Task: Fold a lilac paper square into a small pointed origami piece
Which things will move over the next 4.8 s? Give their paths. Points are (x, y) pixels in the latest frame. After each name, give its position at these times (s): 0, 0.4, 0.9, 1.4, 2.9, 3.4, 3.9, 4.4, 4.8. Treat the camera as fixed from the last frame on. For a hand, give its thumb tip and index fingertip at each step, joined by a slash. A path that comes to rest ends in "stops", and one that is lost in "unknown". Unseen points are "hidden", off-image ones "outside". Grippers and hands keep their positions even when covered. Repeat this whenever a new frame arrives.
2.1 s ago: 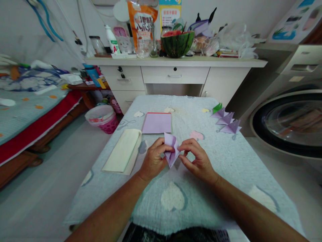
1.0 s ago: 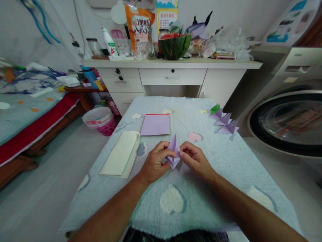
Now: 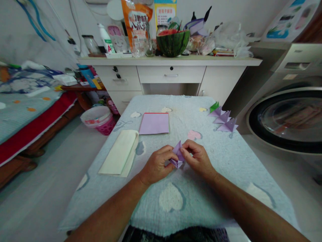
partly folded lilac origami paper: (178, 155) (175, 153) (180, 158) (178, 156) (172, 156) (171, 161) (169, 161) (172, 159) (171, 158)
left hand: (175, 162)/(179, 163) (174, 160)/(177, 160) (176, 163)/(180, 166) (173, 160)/(180, 161) (174, 153)/(170, 156) (173, 152)/(172, 154) (168, 147)/(169, 151) (176, 153)/(174, 156) (168, 145)/(169, 153)
right hand: (180, 150)/(182, 155) (178, 153)/(181, 158) (182, 151)/(185, 155) (188, 145)/(184, 152) (174, 158)/(177, 161) (173, 159)/(177, 164) (173, 157)/(180, 165) stops

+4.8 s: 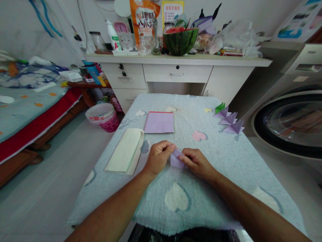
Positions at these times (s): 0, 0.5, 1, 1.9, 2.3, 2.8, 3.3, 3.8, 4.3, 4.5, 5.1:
partly folded lilac origami paper: (177, 159) (178, 151) (178, 152) (177, 151) (178, 149) (179, 148) (179, 151) (179, 151) (181, 155) stops
left hand: (175, 145)/(175, 153) (184, 156)/(182, 156) (183, 157)/(181, 158) (181, 156)/(179, 154) (179, 153)/(175, 154) (177, 151)/(172, 147) (177, 153)/(176, 150) (179, 153)/(177, 150) (178, 154)/(178, 153) (177, 155)/(179, 153) (187, 166)/(182, 151)
right hand: (179, 157)/(186, 165) (183, 152)/(184, 160) (184, 154)/(187, 159) (184, 154)/(186, 158) (184, 152)/(186, 155) (183, 155)/(184, 156) (180, 162)/(182, 160) (182, 162)/(182, 160) (183, 161)/(182, 161) (183, 161)/(181, 160) (183, 156)/(183, 158)

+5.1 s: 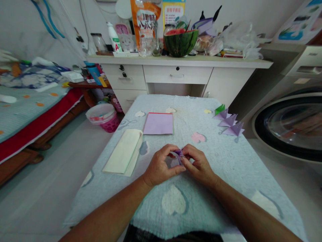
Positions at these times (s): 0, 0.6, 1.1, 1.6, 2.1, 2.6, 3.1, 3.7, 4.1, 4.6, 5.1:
left hand: (185, 168)/(180, 152) (181, 163)/(179, 155) (180, 160)/(178, 155) (177, 159)/(178, 156) (175, 159)/(175, 150) (176, 159)/(176, 155) (176, 161)/(177, 158) (176, 161)/(178, 159) (176, 162)/(179, 160) stops

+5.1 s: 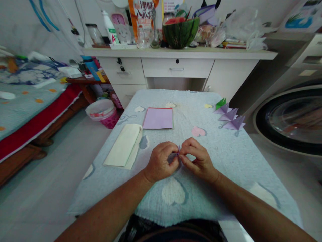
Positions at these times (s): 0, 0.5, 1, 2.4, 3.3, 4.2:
left hand: (176, 157)/(178, 155) (177, 155)/(177, 149) (178, 155)/(179, 156) (177, 153)/(176, 151) (172, 149)/(174, 144) (172, 150)/(174, 151)
right hand: (182, 156)/(180, 158) (184, 150)/(180, 149) (185, 152)/(184, 154) (182, 155)/(182, 151) (177, 159)/(176, 158) (176, 162)/(175, 162)

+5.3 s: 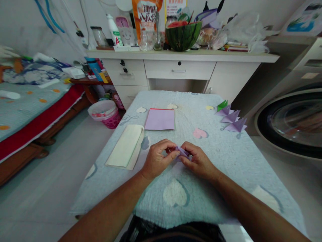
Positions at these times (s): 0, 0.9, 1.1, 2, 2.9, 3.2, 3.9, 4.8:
partly folded lilac origami paper: (182, 153) (182, 153) (181, 151) (181, 146) (176, 145) (178, 146) (171, 141) (174, 143)
left hand: (178, 152)/(177, 151) (178, 151)/(178, 153) (183, 157)/(181, 148) (181, 153)/(180, 151) (178, 150)/(180, 146) (179, 151)/(180, 147) (176, 146)/(174, 144) (177, 145)/(175, 146)

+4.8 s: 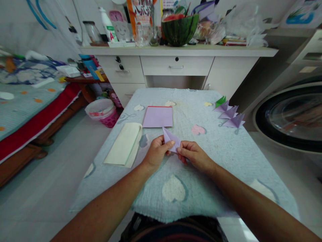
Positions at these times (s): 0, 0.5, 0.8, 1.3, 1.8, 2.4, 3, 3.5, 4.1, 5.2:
partly folded lilac origami paper: (172, 141) (179, 147) (181, 147) (181, 150) (182, 154) (181, 149) (184, 147) (185, 151) (184, 145) (182, 142)
left hand: (175, 142)/(173, 143) (181, 152)/(175, 156) (182, 151)/(178, 158) (181, 152)/(176, 159) (181, 155)/(176, 160) (180, 153)/(173, 158) (183, 154)/(175, 158) (184, 155)/(175, 159) (182, 153)/(175, 157) (179, 144)/(177, 144)
right hand: (176, 149)/(180, 156) (180, 149)/(181, 148) (181, 149)/(183, 150) (181, 149)/(183, 153) (183, 147)/(184, 151) (179, 149)/(183, 151) (180, 150)/(182, 151) (189, 141)/(191, 145) (182, 149)/(183, 148) (192, 137)/(187, 141)

